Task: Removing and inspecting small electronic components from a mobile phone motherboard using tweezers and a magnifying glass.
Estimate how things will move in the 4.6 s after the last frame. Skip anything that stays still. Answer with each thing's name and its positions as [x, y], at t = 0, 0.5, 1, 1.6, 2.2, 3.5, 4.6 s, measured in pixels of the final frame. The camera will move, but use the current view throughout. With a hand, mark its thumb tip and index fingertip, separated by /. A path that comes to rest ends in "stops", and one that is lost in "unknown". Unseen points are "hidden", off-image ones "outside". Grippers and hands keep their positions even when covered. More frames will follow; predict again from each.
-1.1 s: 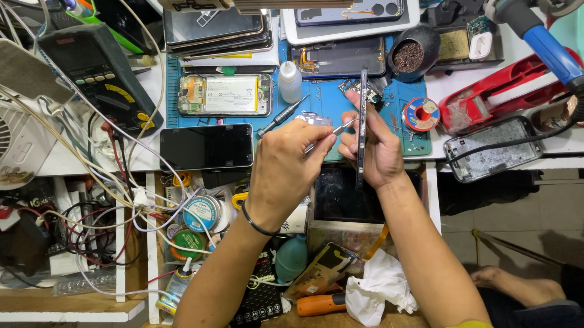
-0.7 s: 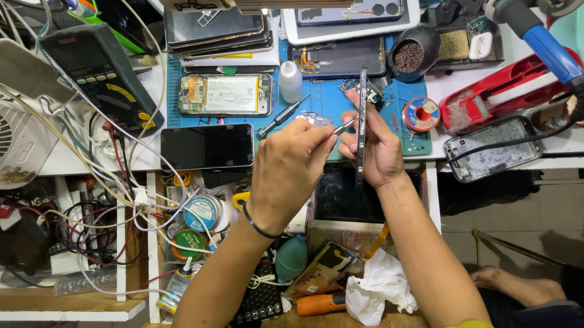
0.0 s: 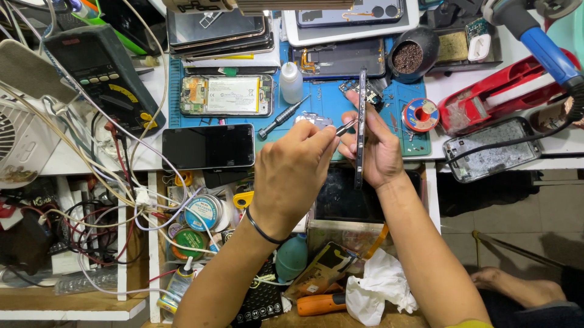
dark phone frame: [360, 128] [360, 128] [361, 128] [360, 128] [361, 128] [361, 125] [359, 99]
left hand: [334, 138]/[335, 135] [336, 139]/[336, 137] [336, 140]/[335, 141] [334, 142]/[337, 140] [337, 139]/[336, 137] [316, 208]/[308, 171] [338, 133]/[345, 110]
right hand: [368, 114]/[351, 93] [368, 114]/[350, 93] [369, 114]/[351, 94] [369, 114]/[351, 94] [370, 114]/[351, 93] [370, 111]/[355, 92] [366, 100]/[355, 85]

